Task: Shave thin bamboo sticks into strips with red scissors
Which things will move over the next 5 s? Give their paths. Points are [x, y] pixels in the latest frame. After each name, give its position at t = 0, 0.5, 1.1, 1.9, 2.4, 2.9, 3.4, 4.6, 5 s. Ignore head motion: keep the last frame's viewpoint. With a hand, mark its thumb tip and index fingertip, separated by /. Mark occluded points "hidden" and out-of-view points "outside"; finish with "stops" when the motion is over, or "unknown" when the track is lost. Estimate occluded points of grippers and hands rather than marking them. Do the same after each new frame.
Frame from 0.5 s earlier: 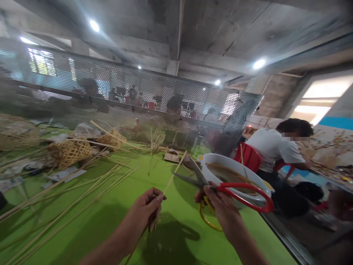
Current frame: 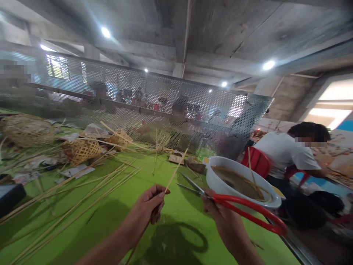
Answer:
red and yellow handled scissors: [210, 197] [207, 198] [204, 200] [202, 202] [191, 207] [188, 206] [187, 204] [195, 202] [194, 203]
right hand: [205, 197]/[204, 205] [197, 202]/[194, 198] [195, 202]/[193, 201] [196, 202]/[192, 198] [191, 204]/[187, 192] [193, 201]/[184, 187] [191, 199]/[183, 186] [190, 197]/[186, 184] [190, 202]/[184, 191]

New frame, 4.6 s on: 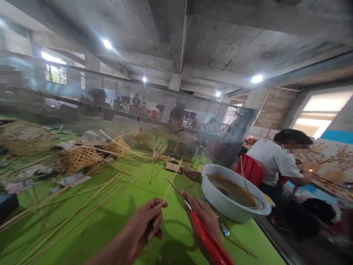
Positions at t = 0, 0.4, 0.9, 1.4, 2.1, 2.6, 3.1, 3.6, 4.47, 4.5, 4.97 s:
red and yellow handled scissors: [191, 211] [190, 212] [187, 218] [196, 209] [198, 207] [198, 207] [193, 211] [193, 210] [190, 213] [189, 213] [191, 211]
left hand: [164, 204]/[167, 206] [163, 203]/[167, 205] [162, 203]/[164, 207] [162, 203]/[162, 207] [163, 205]/[163, 207] [162, 204]/[164, 197] [158, 206]/[164, 197] stops
right hand: [187, 205]/[182, 192] [186, 210]/[181, 199] [184, 215]/[177, 205] [190, 210]/[184, 202] [192, 208]/[187, 203] [193, 207]/[188, 201] [194, 209]/[188, 198] [194, 210]/[188, 199] stops

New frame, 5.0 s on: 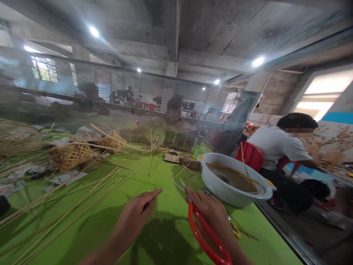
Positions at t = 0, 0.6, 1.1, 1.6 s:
left hand: [154, 200]/[162, 191] [154, 200]/[162, 191] [158, 198]/[161, 194] [159, 197]/[161, 199]

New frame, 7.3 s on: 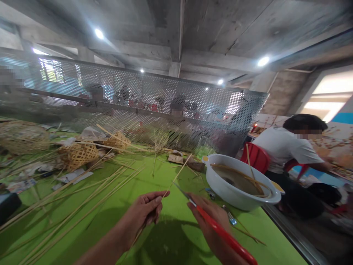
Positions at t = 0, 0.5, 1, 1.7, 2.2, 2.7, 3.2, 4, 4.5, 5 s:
red and yellow handled scissors: [196, 207] [195, 208] [194, 208] [195, 206] [202, 198] [195, 208] [197, 204] [188, 216] [199, 205] [199, 207]
thin bamboo stick: [163, 197] [161, 198] [162, 198] [165, 197] [166, 196] [164, 196] [161, 197] [160, 196] [168, 207] [169, 214]
left hand: [163, 198]/[168, 194] [162, 196]/[167, 191] [164, 198]/[169, 193] [164, 199]/[169, 194] [163, 199]/[168, 194] [163, 199]/[167, 193] [162, 197]/[167, 191] [160, 197]/[165, 190] [170, 209]/[168, 209] [172, 218]/[169, 215]

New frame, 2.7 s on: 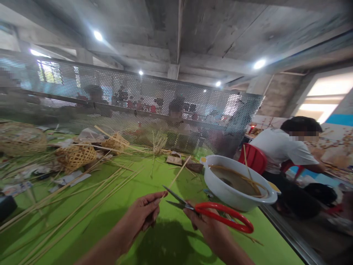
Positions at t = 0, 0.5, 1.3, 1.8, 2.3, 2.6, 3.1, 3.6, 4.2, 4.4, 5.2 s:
red and yellow handled scissors: [192, 208] [195, 204] [186, 216] [197, 205] [196, 207] [208, 199] [196, 204] [188, 214] [189, 212] [184, 219] [186, 215]
thin bamboo stick: [163, 197] [159, 198] [158, 197] [166, 208] [167, 214] [164, 207] [162, 201] [162, 199] [160, 201] stops
left hand: [161, 200]/[166, 194] [160, 197]/[165, 192] [158, 198]/[163, 191] [168, 209]/[166, 209] [170, 218]/[167, 216] [167, 207]/[168, 211] [164, 202]/[168, 203] [163, 202]/[168, 201] [161, 203]/[165, 197] [160, 202]/[165, 195] [160, 200]/[164, 194]
right hand: [188, 207]/[191, 218] [187, 206]/[189, 217] [181, 216]/[180, 220] [188, 206]/[182, 200] [189, 205]/[179, 202] [198, 194]/[191, 195] [188, 205]/[183, 207] [182, 214]/[176, 214] [182, 212]/[177, 210] [179, 217]/[172, 212] [180, 215]/[174, 215]

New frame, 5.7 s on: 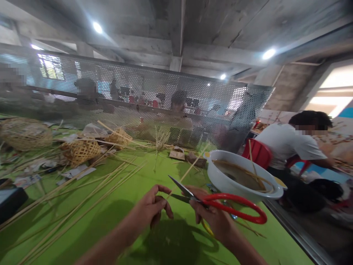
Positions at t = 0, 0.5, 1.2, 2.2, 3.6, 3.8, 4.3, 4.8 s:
red and yellow handled scissors: [200, 202] [208, 195] [196, 203] [202, 198] [195, 202] [188, 212] [194, 205] [192, 209]
thin bamboo stick: [166, 199] [169, 199] [164, 194] [165, 194] [164, 191] [162, 193] stops
left hand: [169, 199]/[171, 194] [171, 202]/[168, 210] [167, 195]/[169, 203] [167, 195]/[170, 199] [162, 195]/[170, 188] stops
right hand: [191, 201]/[183, 192] [198, 192]/[189, 188] [188, 203]/[184, 205] [195, 196]/[191, 196] [186, 203]/[181, 201] [182, 210]/[179, 215] [185, 206]/[179, 205] [187, 207]/[184, 211]

